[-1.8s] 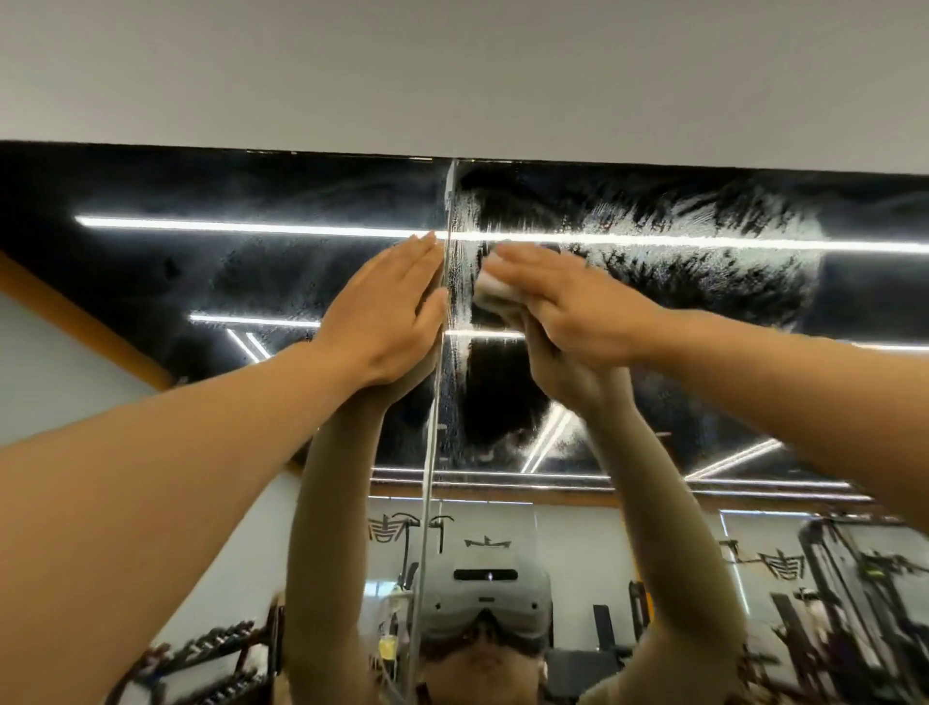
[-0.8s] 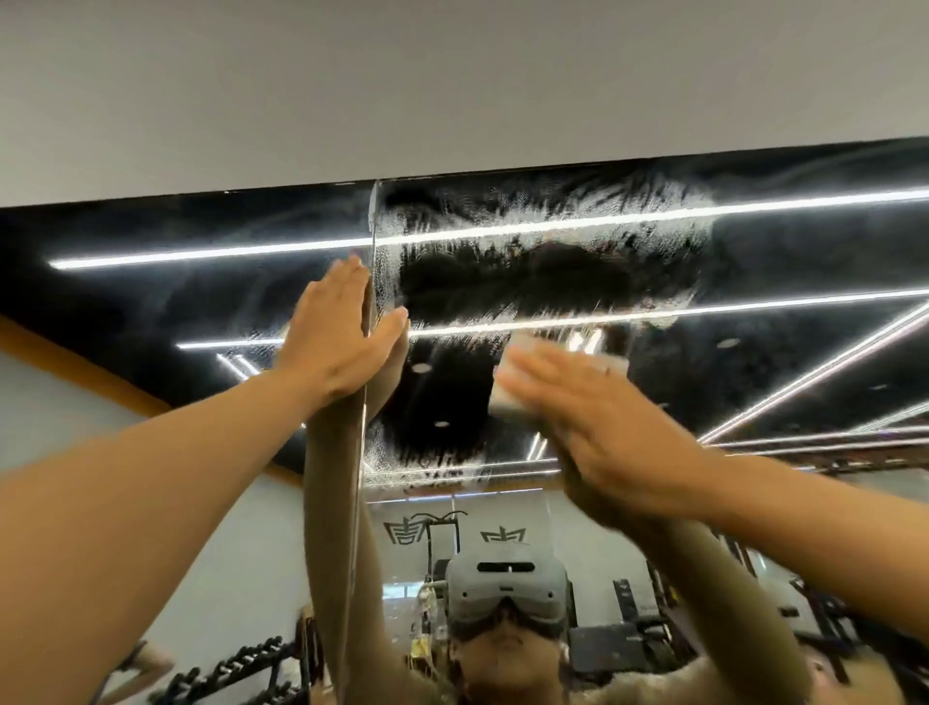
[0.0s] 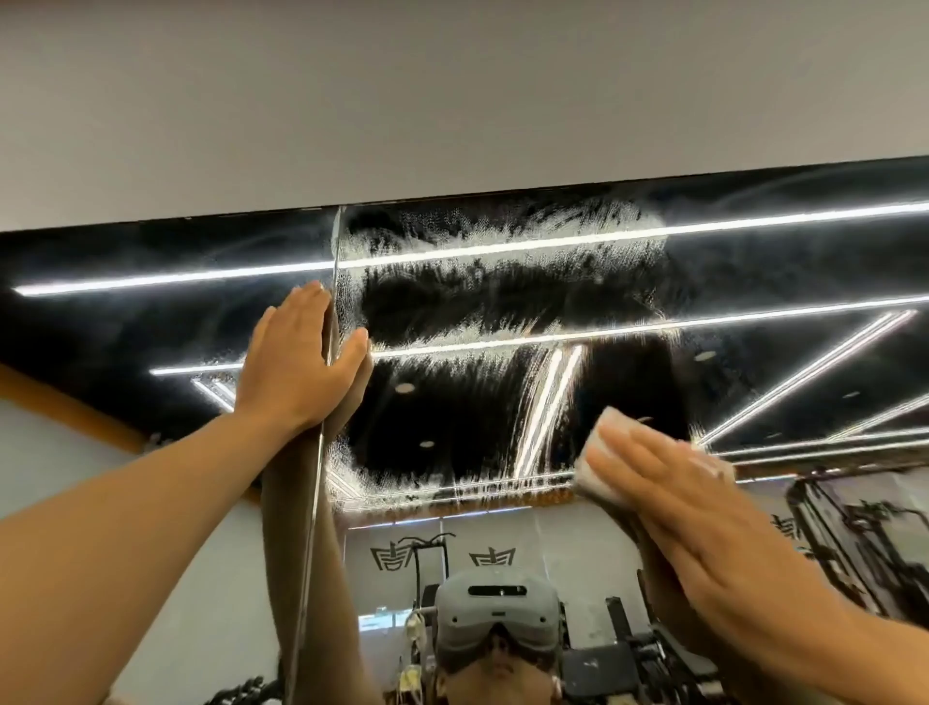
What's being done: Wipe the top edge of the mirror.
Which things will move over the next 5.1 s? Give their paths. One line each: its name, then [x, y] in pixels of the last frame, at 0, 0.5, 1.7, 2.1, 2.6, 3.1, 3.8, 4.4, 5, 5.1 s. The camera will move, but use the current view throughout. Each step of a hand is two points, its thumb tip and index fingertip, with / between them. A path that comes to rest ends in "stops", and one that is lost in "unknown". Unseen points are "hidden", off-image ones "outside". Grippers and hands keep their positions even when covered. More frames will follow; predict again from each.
folded white cleaning cloth: [633, 462] [617, 250] outside [703, 440] outside [549, 430] [463, 675] outside [375, 523] [365, 667]
left hand: [362, 329]/[330, 298] [361, 329]/[327, 285] [311, 704]/[290, 596] outside/[286, 602] outside/[282, 604] outside/[284, 602] outside/[285, 609] outside/[280, 626] outside/[272, 623] outside/[272, 625]
right hand: [641, 518]/[589, 448] [630, 259]/[615, 264] outside [718, 475]/[658, 426] outside [554, 458]/[507, 404] outside/[405, 704] outside [359, 573]/[328, 501] outside/[311, 636]

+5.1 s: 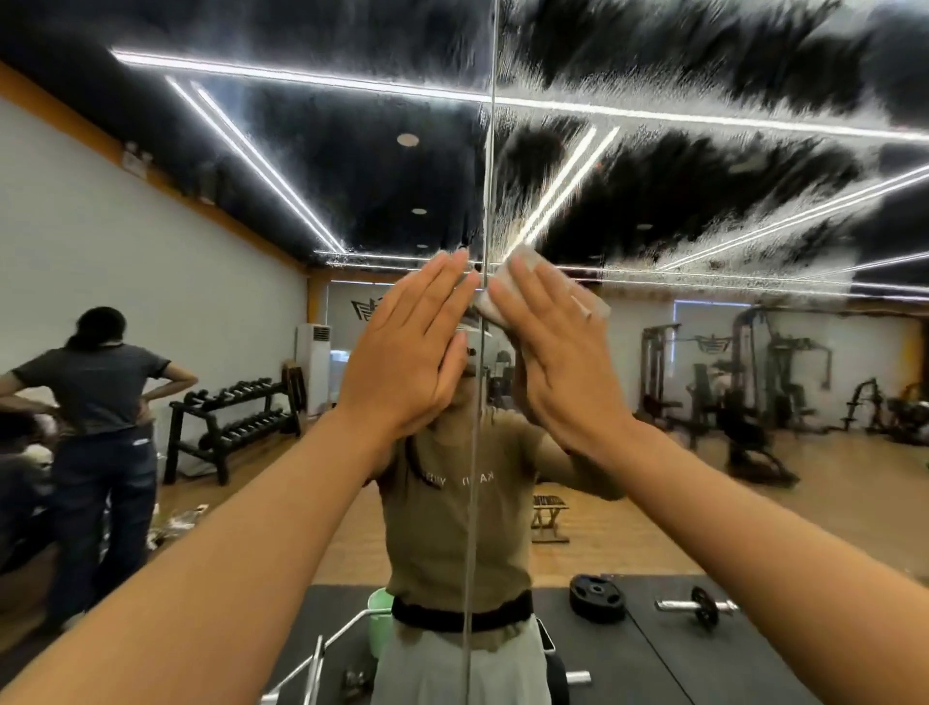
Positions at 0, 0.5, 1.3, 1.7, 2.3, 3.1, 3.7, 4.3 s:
folded white cleaning cloth: [537, 297] [521, 549] [586, 656] [701, 325] [753, 639] [794, 631] [790, 443] outside
left hand: [462, 326]/[465, 264] [464, 331]/[465, 264] [465, 334]/[465, 265] [471, 335]/[468, 264] [502, 333]/[468, 267] stops
right hand: [523, 334]/[499, 273] [557, 574]/[491, 563] [614, 702]/[542, 652] [695, 360]/[679, 300] [765, 674]/[715, 614] [789, 678]/[769, 599] [777, 486]/[756, 423] outside

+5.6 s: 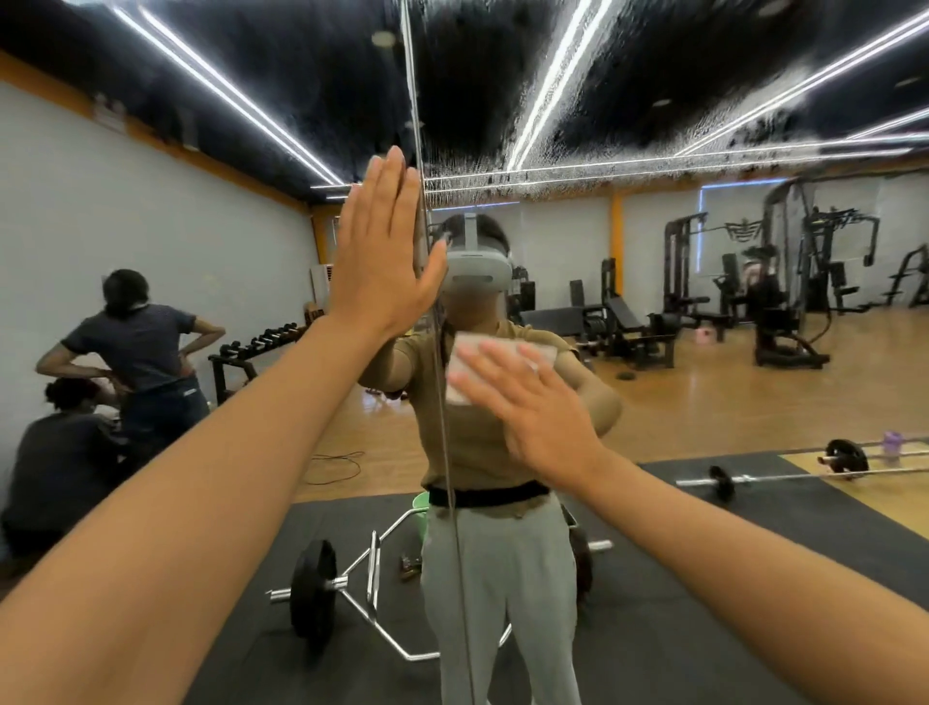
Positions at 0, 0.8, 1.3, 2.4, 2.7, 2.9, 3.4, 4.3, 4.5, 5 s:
folded white cleaning cloth: [498, 371] [504, 463] [505, 658] [594, 671] [686, 425] [700, 503] [721, 485] [768, 405] [767, 417] [736, 668]
left hand: [442, 235]/[406, 162] [410, 479]/[391, 416] [425, 582]/[400, 528] [447, 576]/[400, 531] [455, 573]/[403, 528] [460, 572]/[406, 528] [468, 570]/[406, 529] [475, 578]/[405, 529] [475, 576]/[407, 527] outside/[455, 674]
right hand: [503, 405]/[460, 363] [519, 490]/[469, 457] [529, 686]/[463, 663] [610, 703]/[570, 639] [663, 448]/[692, 403] [679, 524]/[705, 486] [693, 499]/[720, 454] [750, 425]/[773, 384] [753, 438]/[767, 396] [723, 684]/[717, 641]

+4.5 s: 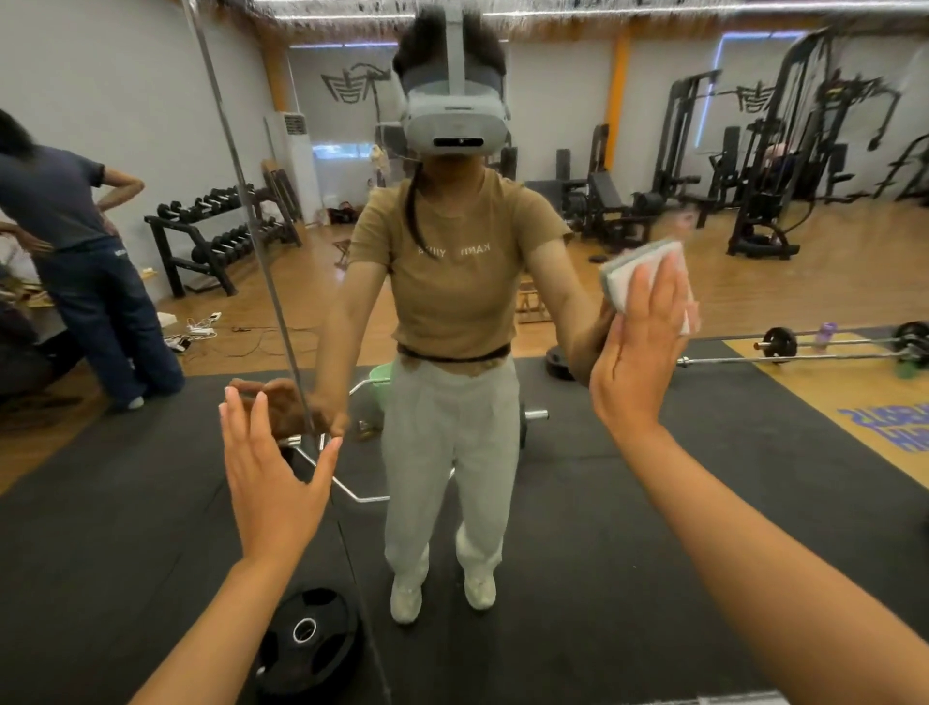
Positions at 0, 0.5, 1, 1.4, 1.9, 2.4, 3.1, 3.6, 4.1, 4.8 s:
folded white cleaning cloth: [646, 286] [584, 516] [552, 564] [559, 517] [493, 595] [472, 455] [393, 520] [400, 589] [401, 508] [425, 605]
left hand: [333, 438]/[254, 391] [369, 560]/[327, 519] [365, 550]/[331, 520] [366, 553]/[330, 522] [366, 553]/[330, 521] [366, 553]/[330, 521] [343, 558]/[331, 527] stops
right hand: [628, 310]/[651, 263] [572, 527]/[570, 495] [540, 574]/[542, 550] [546, 530]/[540, 501] [495, 613]/[470, 593] [470, 470]/[451, 439] [413, 522]/[365, 519] [414, 605]/[372, 598] [403, 520]/[383, 498] [441, 615]/[402, 604]

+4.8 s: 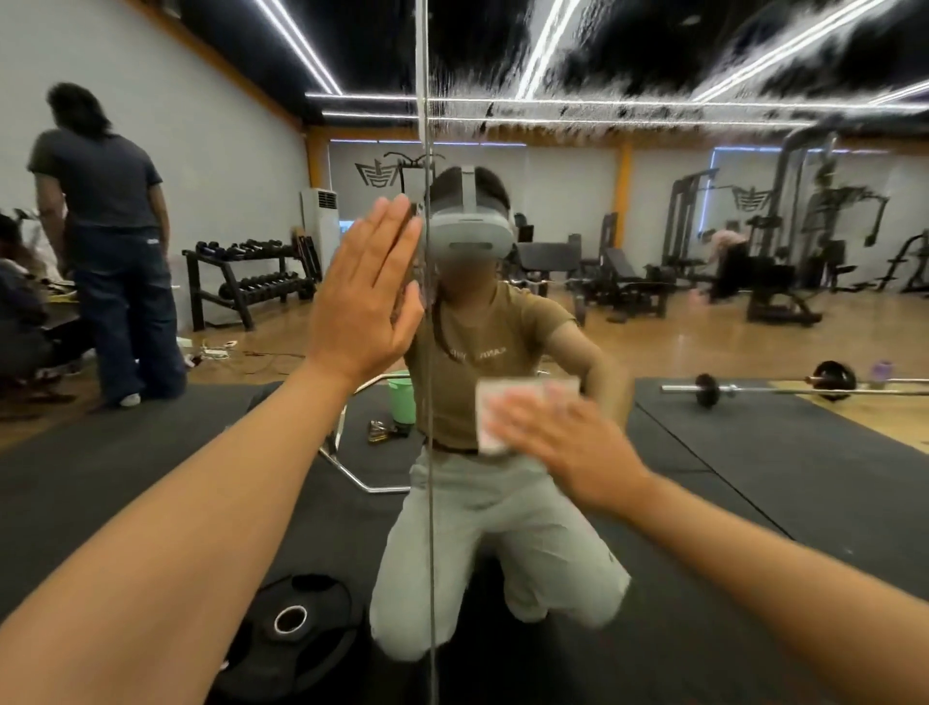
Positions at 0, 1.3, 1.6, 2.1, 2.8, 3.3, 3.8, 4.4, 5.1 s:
folded white cleaning cloth: [523, 414] [728, 423] [753, 408] [787, 338] [761, 317] [692, 587] [636, 442] [559, 443] [486, 634]
left hand: [409, 277]/[407, 213] [452, 281]/[405, 213] stops
right hand: [546, 439]/[490, 407] [705, 452]/[719, 403] [726, 426]/[739, 374] [759, 362]/[782, 313] [743, 349]/[758, 297] [675, 607]/[674, 557] [626, 474]/[616, 427] [574, 473]/[533, 426] [520, 662]/[462, 617]

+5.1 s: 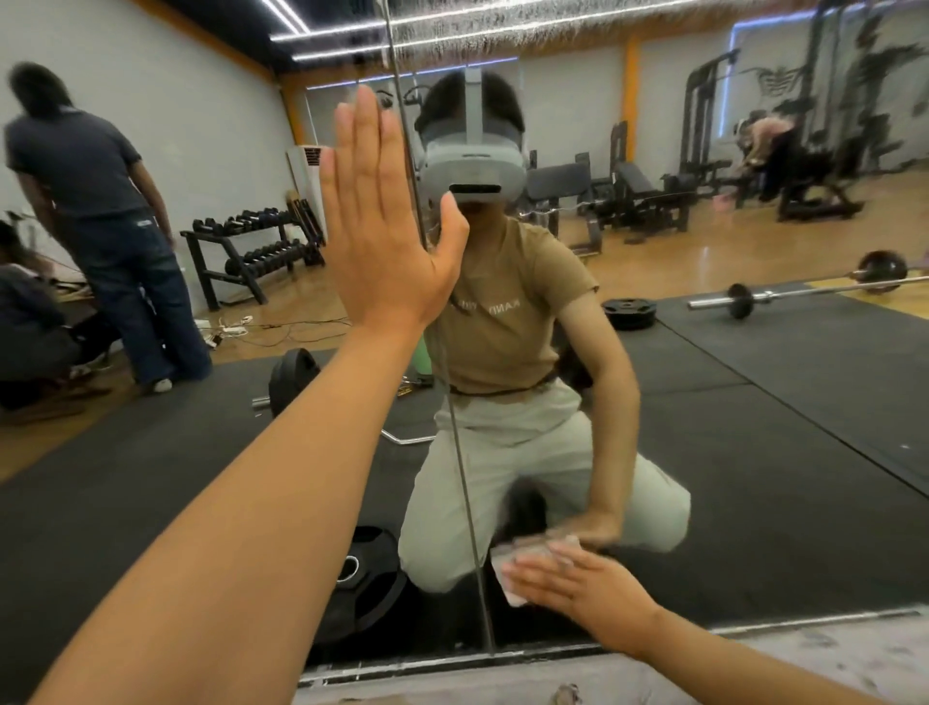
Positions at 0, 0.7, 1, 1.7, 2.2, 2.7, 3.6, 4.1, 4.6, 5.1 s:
folded white cleaning cloth: [534, 571] [509, 558] [512, 497] [527, 642] [609, 523] [696, 528] [686, 564] [787, 522] [805, 564] [721, 443]
left hand: [438, 189]/[373, 116] [439, 190]/[377, 118] [433, 201]/[379, 121] [441, 540]/[402, 497] [450, 529]/[403, 499] [450, 528]/[398, 502] [470, 510]/[399, 506] [470, 516]/[401, 503] [468, 519]/[402, 501] [475, 526]/[405, 497]
right hand: [572, 594]/[507, 558] [543, 592]/[477, 552] [533, 526]/[476, 489] [574, 690]/[500, 639] [590, 550]/[608, 511] [662, 536]/[718, 516] [652, 573]/[705, 550] [764, 520]/[812, 514] [787, 566]/[830, 573] [695, 460]/[720, 424]

